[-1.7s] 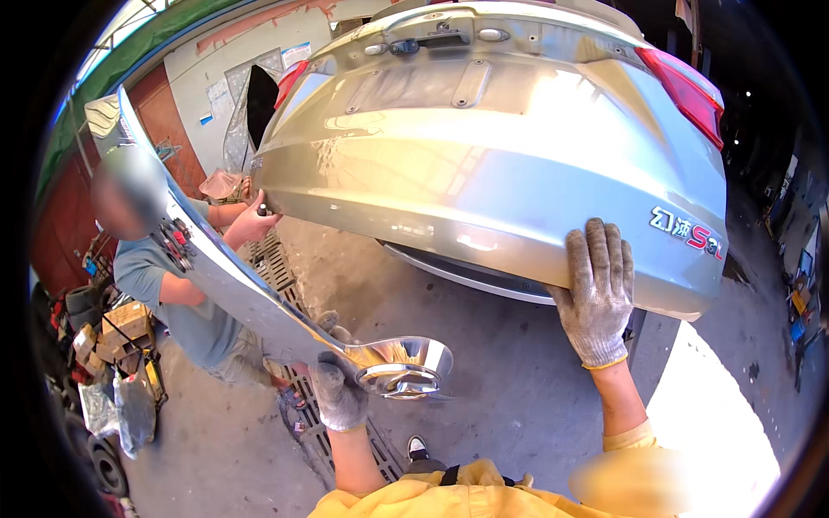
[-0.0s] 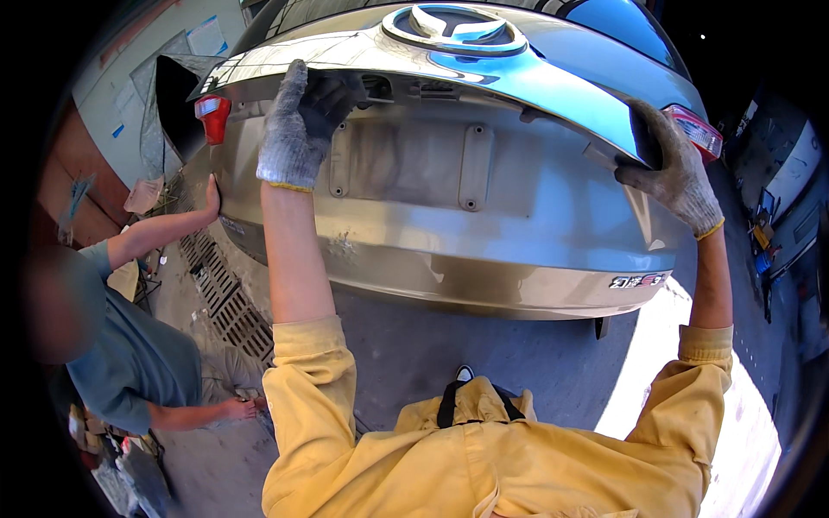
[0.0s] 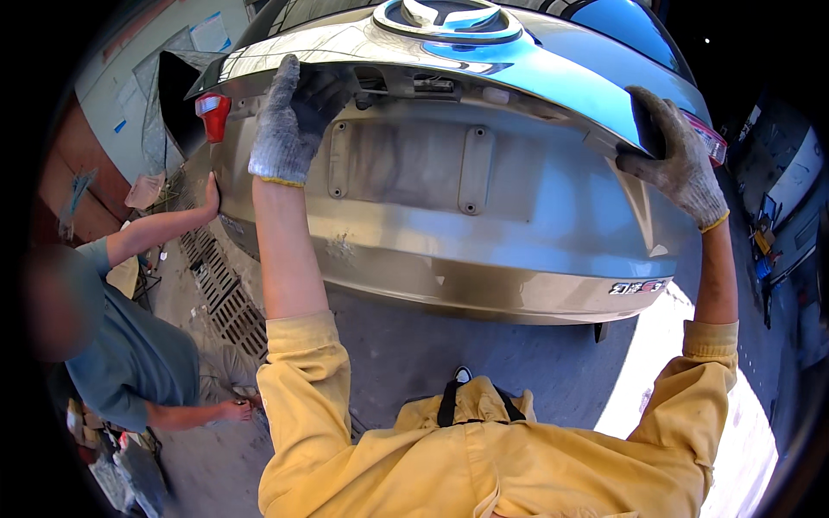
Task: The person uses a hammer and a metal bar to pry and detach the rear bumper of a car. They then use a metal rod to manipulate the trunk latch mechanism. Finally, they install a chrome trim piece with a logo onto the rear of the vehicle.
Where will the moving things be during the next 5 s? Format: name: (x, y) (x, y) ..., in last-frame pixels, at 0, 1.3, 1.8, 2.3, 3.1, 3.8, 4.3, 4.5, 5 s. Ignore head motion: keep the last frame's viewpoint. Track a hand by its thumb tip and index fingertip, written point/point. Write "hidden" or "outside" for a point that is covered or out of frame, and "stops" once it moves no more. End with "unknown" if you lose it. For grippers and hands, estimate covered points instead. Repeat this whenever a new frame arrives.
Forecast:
chrome trim piece with logo: (447, 28) (422, 66) (431, 69) (408, 64) (381, 68) (456, 51) (486, 47) (426, 52) (469, 50)
left hand: (284, 64)/(309, 68) (313, 103)/(330, 105) (314, 91)/(337, 110) (300, 101)/(326, 116) (276, 112)/(292, 113) (441, 71)/(427, 49) (499, 121)/(487, 53) (500, 107)/(488, 55) (530, 123)/(515, 52)
right hand: (622, 166)/(633, 95) (587, 146)/(596, 85) (590, 154)/(603, 98) (579, 131)/(595, 84) (559, 113)/(562, 80) (545, 115)/(580, 65) (555, 89)/(584, 60) (563, 105)/(586, 90) (597, 94)/(606, 112)

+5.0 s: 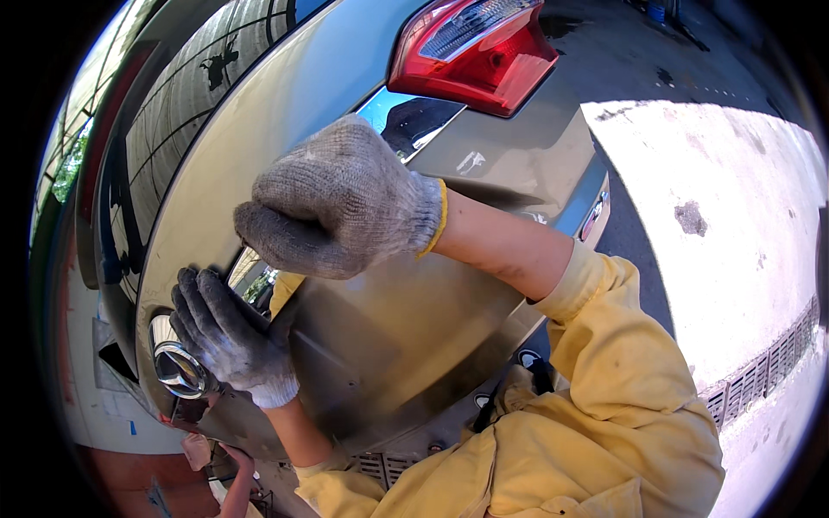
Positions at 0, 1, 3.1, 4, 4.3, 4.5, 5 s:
chrome trim piece with logo: (181, 366) (199, 358) (201, 396) (205, 357) (193, 358) (205, 360) (201, 368)
left hand: (293, 293)/(200, 270) (257, 367)/(172, 360) (159, 399)/(159, 386) (226, 419)/(240, 393) (233, 415)/(254, 398) (260, 419)/(278, 394) (263, 426)/(285, 407)
right hand: (263, 242)/(300, 235) (268, 366)/(269, 352) unknown

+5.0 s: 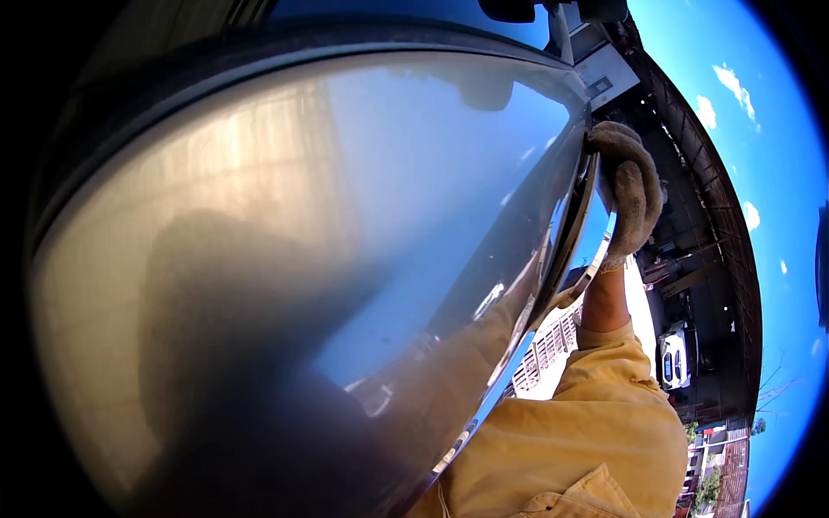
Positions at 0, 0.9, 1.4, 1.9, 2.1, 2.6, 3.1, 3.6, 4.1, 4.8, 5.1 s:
chrome trim piece with logo: (589, 240) (559, 229) (543, 219) (534, 230) (493, 191) (590, 241) (615, 279) (559, 219) (518, 206) (517, 217) (522, 198)
left hand: (472, 392)/(464, 350) (494, 359)/(469, 320) (473, 334)/(465, 319) (432, 406)/(432, 363) outside/(295, 473) outside/(267, 507) (351, 453)/outside (328, 479)/outside unknown
right hand: (627, 169)/(604, 141) (681, 227)/(671, 190) (636, 242)/(650, 198) (574, 269)/(613, 267) (580, 261)/(622, 248) (456, 446)/(483, 434) (462, 400)/(499, 395) (599, 171)/(602, 144) (553, 135)/(568, 119) (570, 139)/(578, 118) (576, 139)/(571, 125)

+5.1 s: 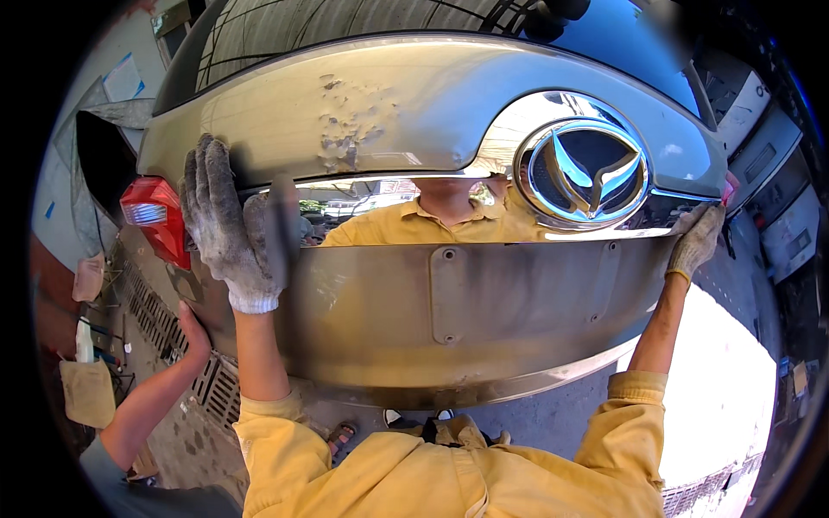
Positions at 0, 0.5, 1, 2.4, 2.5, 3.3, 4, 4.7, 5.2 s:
chrome trim piece with logo: (580, 175) (588, 171) (587, 173) (572, 162) (572, 164) (561, 162) (572, 158) (566, 158) (563, 154)
left hand: (261, 188)/(218, 140) (324, 244)/(255, 150) (326, 242)/(257, 149) (452, 231)/(481, 202) (453, 230)/(482, 202) (543, 225)/(498, 188) (355, 223)/(252, 189) (279, 229)/(189, 202) (274, 227)/(187, 199)
right hand: (716, 210)/(720, 203) (682, 207)/(701, 204) (663, 211)/(686, 208) (610, 227)/(659, 209) (611, 225)/(659, 208) (645, 242)/(667, 218) (685, 174)/(689, 149) (712, 186)/(715, 169) (712, 186)/(716, 169)

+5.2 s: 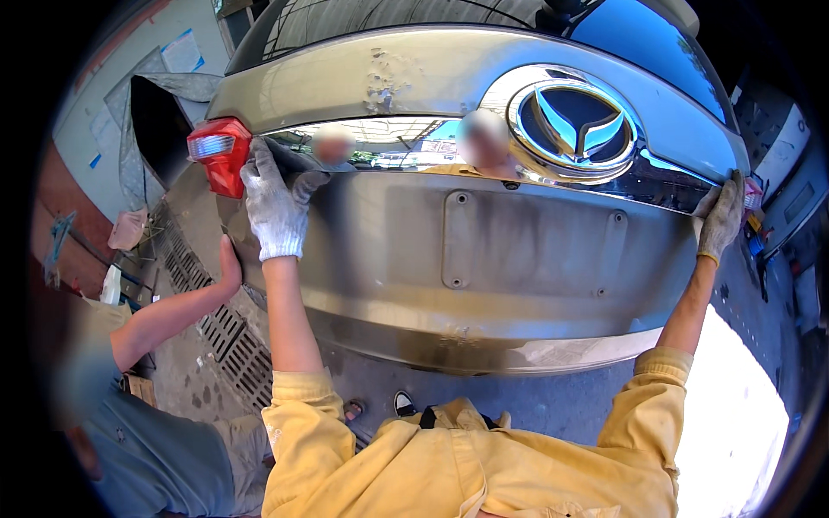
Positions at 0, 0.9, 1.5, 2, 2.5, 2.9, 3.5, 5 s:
chrome trim piece with logo: (570, 127) (569, 126) (570, 124) (584, 132) (535, 108) (541, 118) (544, 121) (502, 110)
left hand: (321, 169)/(253, 137) (325, 169)/(253, 137) (368, 171)/(296, 158) (375, 173)/(291, 167) (373, 170)/(293, 152) (370, 192)/(315, 154) (397, 159)/(355, 117) (396, 134)/(423, 138)
right hand: (731, 184)/(736, 170) (729, 181)/(734, 168) (624, 186)/(637, 148) (485, 182)/(477, 126) (586, 94)/(594, 73) (570, 80)/(578, 68) (584, 81)/(587, 67) (662, 322)/(660, 317)

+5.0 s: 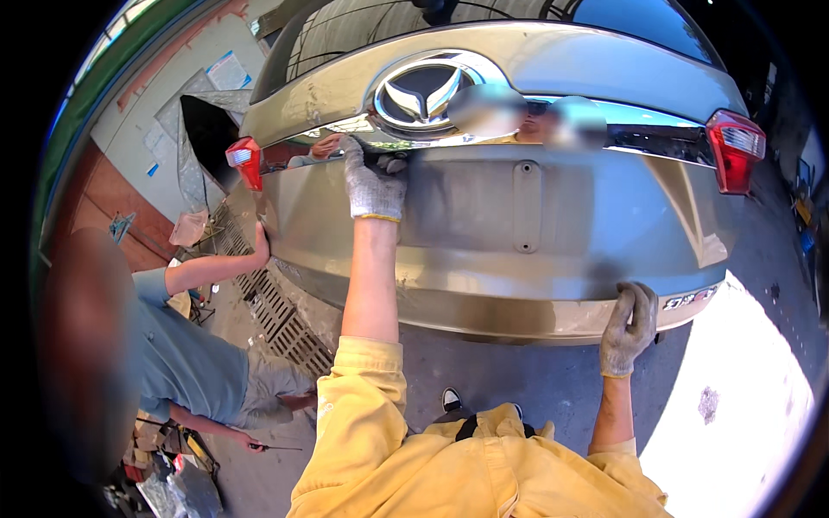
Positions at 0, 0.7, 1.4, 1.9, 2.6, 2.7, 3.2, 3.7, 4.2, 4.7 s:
chrome trim piece with logo: (425, 101) (436, 101) (441, 104) (444, 106) (439, 106) (430, 112) (450, 100) (498, 170) (502, 346) (592, 439)
champagne car tailgate: (453, 175) (453, 175) (453, 175) (453, 175) (453, 175) (453, 175) (453, 175) (453, 175) (453, 175) (446, 158)
left hand: (342, 137)/(360, 137) (347, 139)/(372, 131) (372, 137)/(379, 140) (374, 141)/(380, 142) (355, 160)/(372, 153) (318, 177)/(331, 168) (291, 158)/(301, 158) (308, 178)/(340, 158) (456, 341)/(466, 310) (448, 318)/(463, 312)
right hand: (630, 291)/(626, 285) (495, 144)/(498, 81) (397, 46)/(426, 43) (396, 46)/(430, 49) (402, 50)/(428, 44) (383, 77)/(399, 62) (340, 146)/(324, 125) (335, 182)/(333, 162) (504, 413)/(541, 369) (569, 452)/(597, 439)

